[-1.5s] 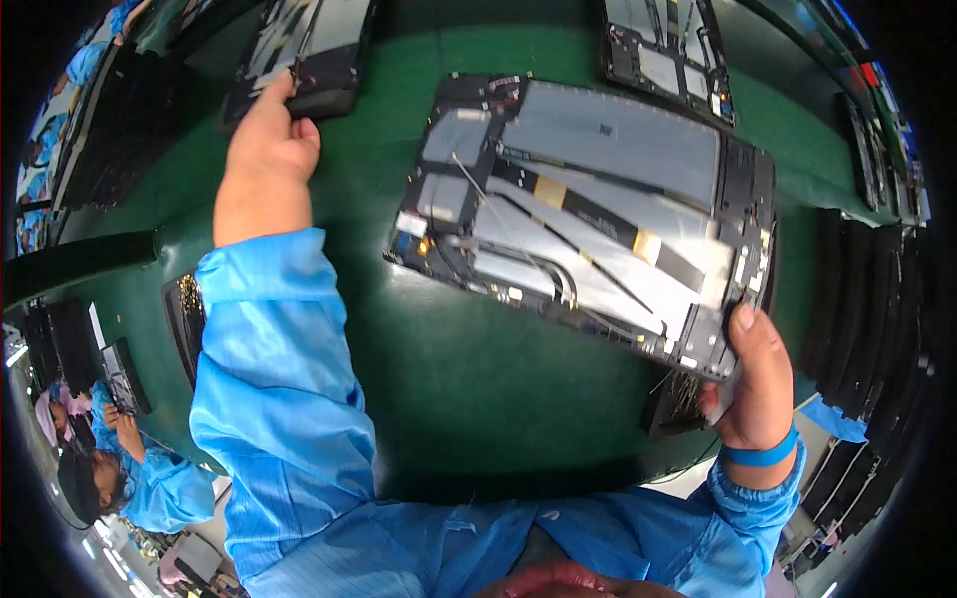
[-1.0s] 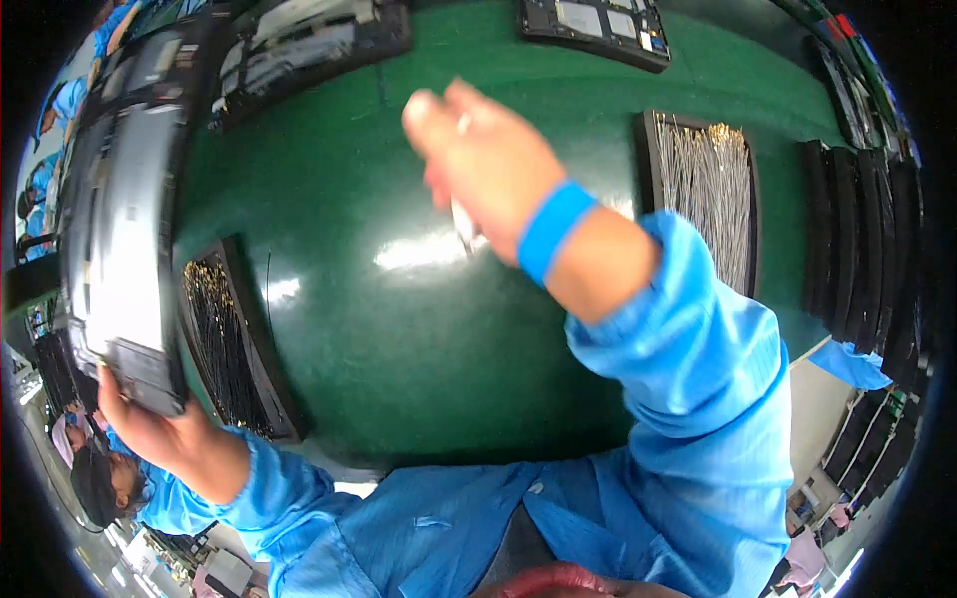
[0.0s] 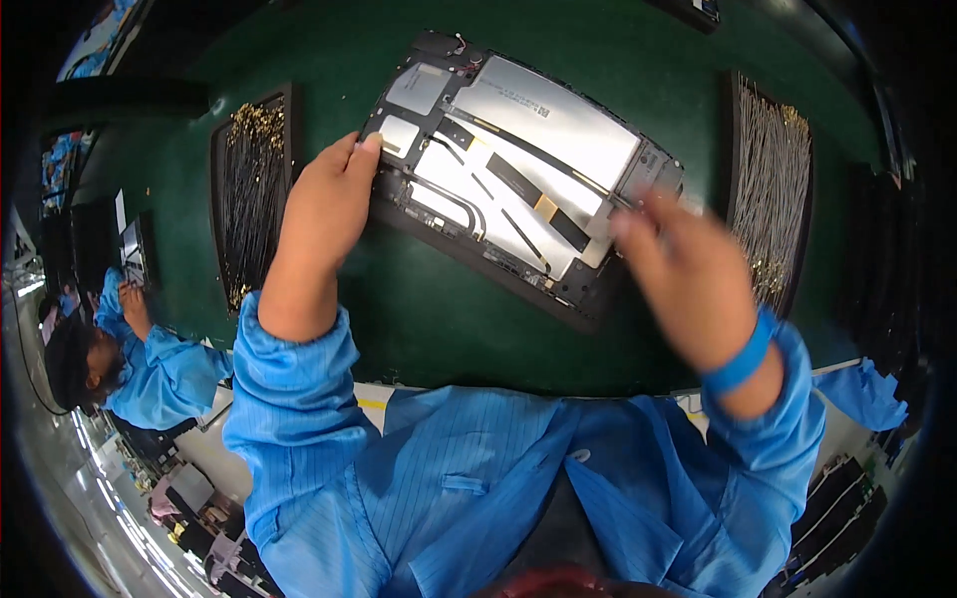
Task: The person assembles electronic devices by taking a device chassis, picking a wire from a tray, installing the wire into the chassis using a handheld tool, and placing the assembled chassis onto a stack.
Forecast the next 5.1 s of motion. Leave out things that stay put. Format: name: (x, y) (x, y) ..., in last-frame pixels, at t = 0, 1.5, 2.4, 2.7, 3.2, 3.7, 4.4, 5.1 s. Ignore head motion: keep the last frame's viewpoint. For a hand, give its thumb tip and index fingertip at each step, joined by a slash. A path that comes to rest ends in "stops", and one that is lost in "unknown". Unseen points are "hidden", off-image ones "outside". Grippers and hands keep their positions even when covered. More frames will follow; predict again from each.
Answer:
tablet chassis on foam pad: (688, 9) (688, 9) (688, 9) (688, 9) (688, 9) (688, 9) (688, 9) outside
white tape-wrapped pressing tool: hidden (541, 343) (563, 311) (532, 233) (512, 229) (512, 227) (435, 70) (428, 15)
thin black wire: hidden (481, 340) (465, 241) (465, 236) (469, 235) (469, 235) hidden hidden
left hand: (367, 134)/(359, 137) (449, 348)/(457, 329) (449, 262)/(453, 247) (451, 246)/(457, 229) (451, 248)/(458, 232) (455, 247)/(459, 231) (397, 228)/(392, 208) (384, 243)/(383, 228)
right hand: (631, 219)/(647, 185) (494, 348)/(495, 345) (556, 216)/(540, 235) (579, 192)/(568, 165) (543, 206)/(541, 186) (544, 206)/(541, 190) outside/(433, 15) outside

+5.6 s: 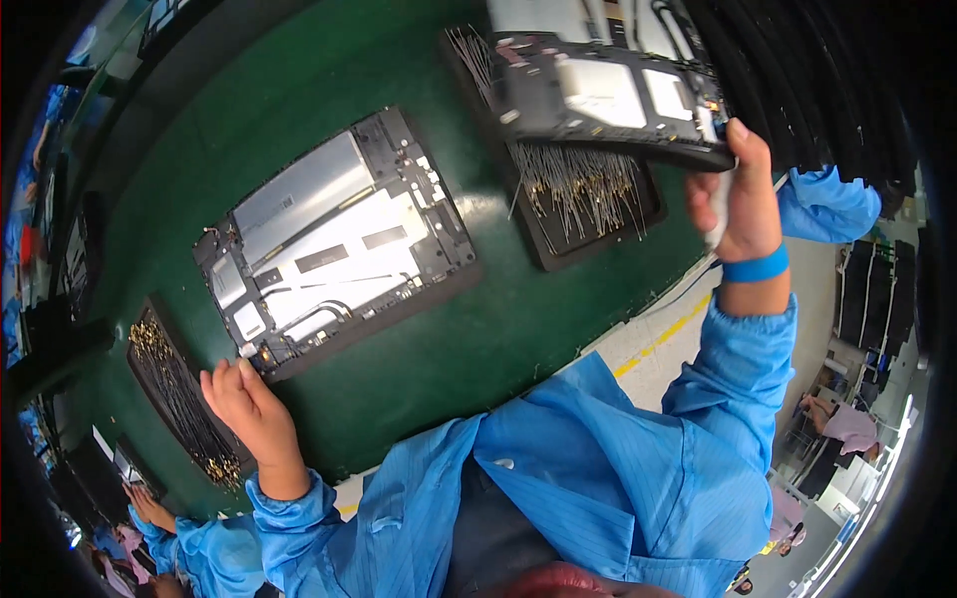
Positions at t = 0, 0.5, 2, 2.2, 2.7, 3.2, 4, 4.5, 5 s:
tablet chassis on foam pad: (336, 247) (336, 247) (336, 247) (336, 247) (317, 252) (315, 244) stops
tablet chassis on foam pad: (606, 67) (606, 62) (630, 71) stops
white tape-wrapped pressing tool: (718, 212) hidden (284, 286) (424, 88) (554, 229) (551, 220) (527, 341) (511, 410) (404, 296)
thin black wire: hidden hidden (317, 352) (292, 311) hidden hidden hidden hidden hidden
thin gray wire: hidden hidden hidden hidden hidden hidden (536, 187) (461, 432) (365, 316)
left hand: (245, 372)/(237, 362) (222, 366)/(244, 364) (290, 372)/(314, 374) (242, 379)/(250, 371) (204, 335)/(228, 342) (195, 334)/(221, 336) (240, 368)/(247, 355) (443, 438)/(444, 423) (353, 332)/(349, 318)
right hand: (733, 121)/(694, 138) (690, 129)/(677, 132) (278, 307)/(287, 286) (372, 124)/(398, 84) (458, 140)/(465, 166) (461, 127)/(467, 156) (532, 211)/(551, 209) (471, 438)/(490, 433) (420, 257)/(410, 226)

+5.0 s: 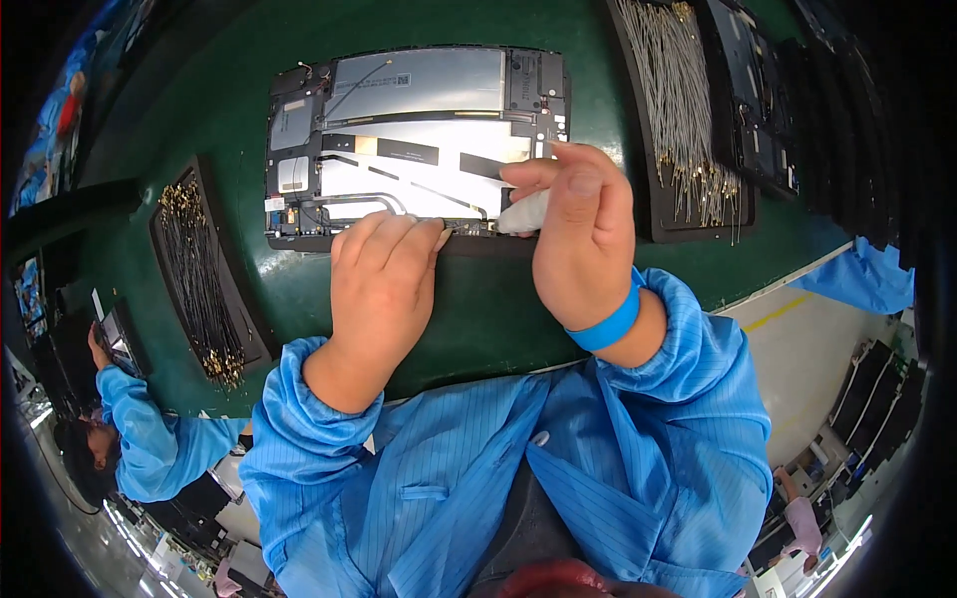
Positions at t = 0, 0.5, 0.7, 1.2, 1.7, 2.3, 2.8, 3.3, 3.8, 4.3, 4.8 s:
tablet chassis on foam pad: (419, 147) (419, 147) (419, 147) (422, 147) (290, 23) (233, 13) (233, 13) hidden hidden hidden hidden
tablet chassis on foam pad: hidden hidden hidden hidden outside outside (421, 210) (438, 153) stops
white tape-wrapped pressing tool: (523, 214) (494, 216) (493, 215) (555, 213) (426, 86) outside hidden hidden hidden hidden (434, 242)
thin black wire: hidden hidden hidden hidden hidden hidden hidden hidden (194, 239) (436, 318) (404, 260)
left hand: (431, 244)/(435, 227) (432, 249)/(438, 229) (431, 249)/(440, 230) (287, 188)/(269, 163) (256, 194)/(254, 190) (319, 193)/(328, 180) (294, 231)/(299, 209) (222, 236)/(222, 239) (237, 232)/(232, 223) (408, 357)/(416, 313) (396, 277)/(391, 255)
right hand: (562, 176)/(547, 146) (520, 194)/(521, 163) (515, 196)/(513, 169) (540, 141)/(543, 131) outside/(392, 40) outside (445, 400)/(446, 371) (395, 327)/(408, 314) (391, 291)/(403, 290) (433, 332)/(439, 342) (450, 190)/(441, 159)

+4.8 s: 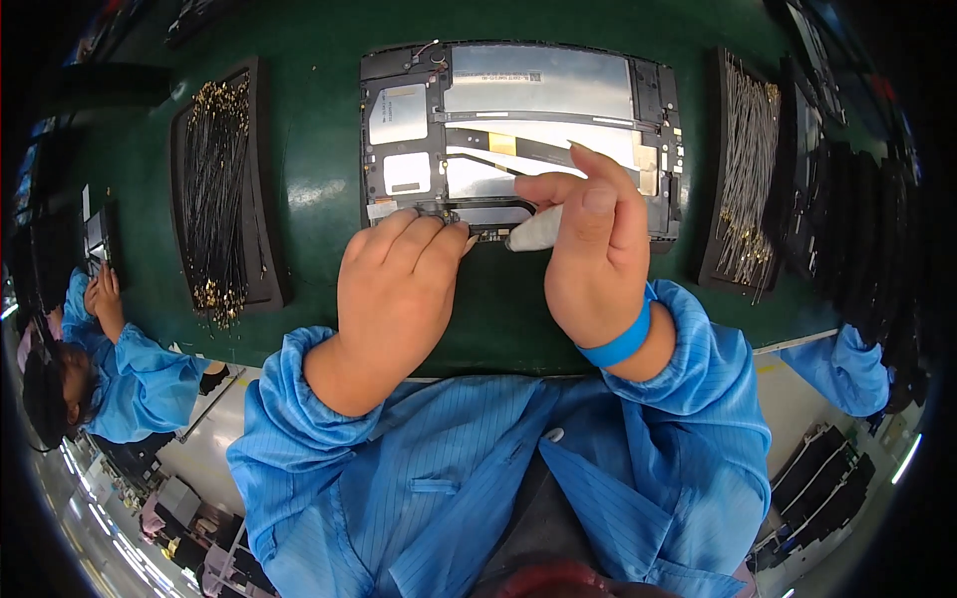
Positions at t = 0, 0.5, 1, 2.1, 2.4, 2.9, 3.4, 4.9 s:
white tape-wrapped pressing tool: (535, 230) (520, 228) (513, 214) (467, 180) hidden hidden hidden (653, 260)
thin black wire: (473, 236) (477, 237) (420, 256) (435, 240) hidden hidden hidden hidden
left hand: (456, 251)/(462, 227) (454, 255)/(463, 231) (366, 266)/(394, 288) (442, 271)/(448, 255) (418, 255)/(430, 251) (410, 220)/(436, 249) (395, 223)/(428, 248) (552, 246)/(567, 227)
right hand: (579, 186)/(559, 151) (552, 215)/(548, 183) (529, 157)/(517, 147) (466, 168)/(465, 149) (435, 197)/(446, 201) (484, 199)/(487, 171) (470, 162)/(472, 168) (681, 212)/(652, 193)

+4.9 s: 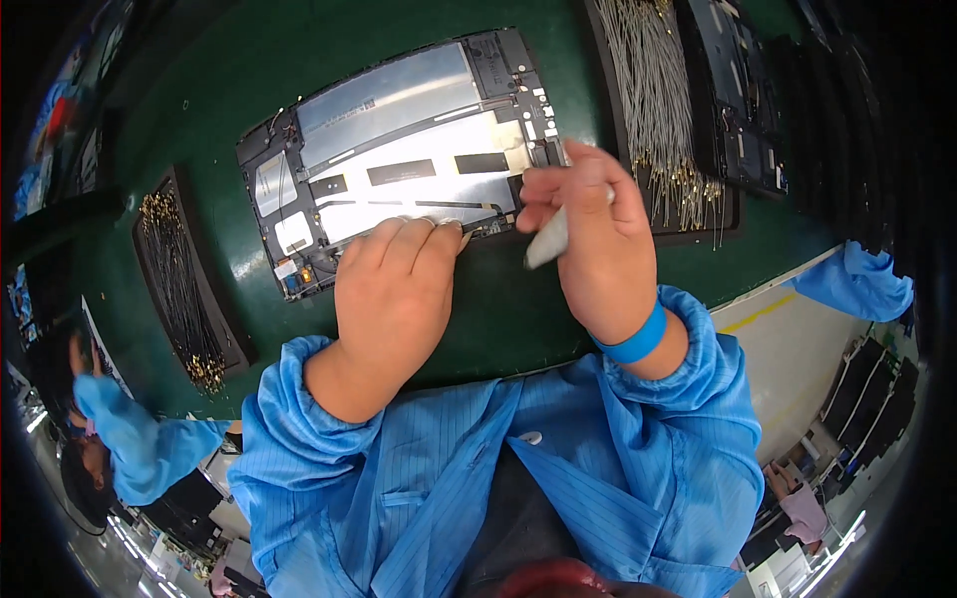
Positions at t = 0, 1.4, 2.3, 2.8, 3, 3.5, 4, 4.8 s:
tablet chassis on foam pad: (401, 161) (401, 161) (396, 173) (196, 18) (196, 18) (196, 18) (196, 18) hidden
tablet chassis on foam pad: hidden hidden hidden outside outside (332, 95) (422, 163) (422, 163)
white tape-wrapped pressing tool: (549, 239) (524, 217) (617, 283) outside outside (394, 337) hidden hidden
left hand: (450, 254)/(455, 232) (446, 257)/(456, 232) (249, 250)/(242, 241) (290, 241)/(286, 226) (292, 240)/(292, 227) (239, 195)/(300, 160) (177, 244)/(166, 243) (167, 278)/(167, 280)
right hand: (555, 178)/(536, 166) (558, 201)/(559, 166) (532, 177)/(545, 206) outside outside (287, 263)/(295, 285) (373, 372)/(378, 348) (376, 301)/(378, 282)

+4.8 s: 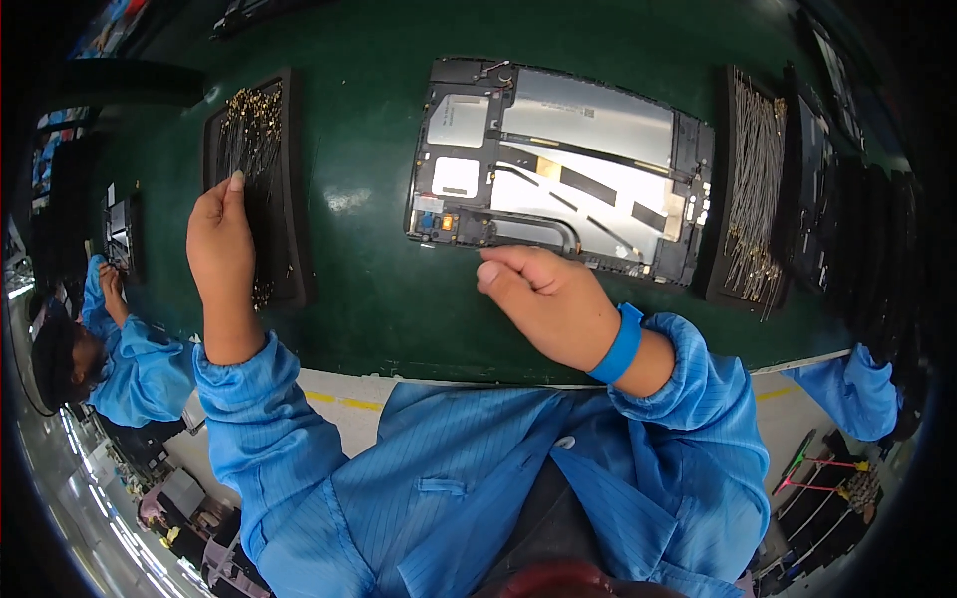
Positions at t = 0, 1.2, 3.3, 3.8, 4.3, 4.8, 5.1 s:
white tape-wrapped pressing tool: hidden (584, 246) (540, 240) (605, 220) hidden hidden hidden
thin black wire: (242, 164) (385, 244) (384, 238) (379, 210) (401, 194) (423, 179) (424, 183)
left hand: (239, 179)/(233, 182) (492, 254)/(502, 234) (490, 257)/(502, 234) (373, 199)/(384, 201) (455, 266)/(463, 258) (422, 237)/(446, 250) (440, 250)/(450, 253)
right hand: (488, 278)/(483, 260) (633, 210)/(613, 175) (564, 227)/(563, 221) (662, 164)/(624, 157) (482, 228)/(484, 208) (766, 282)/(770, 278) (768, 298)/(767, 291)

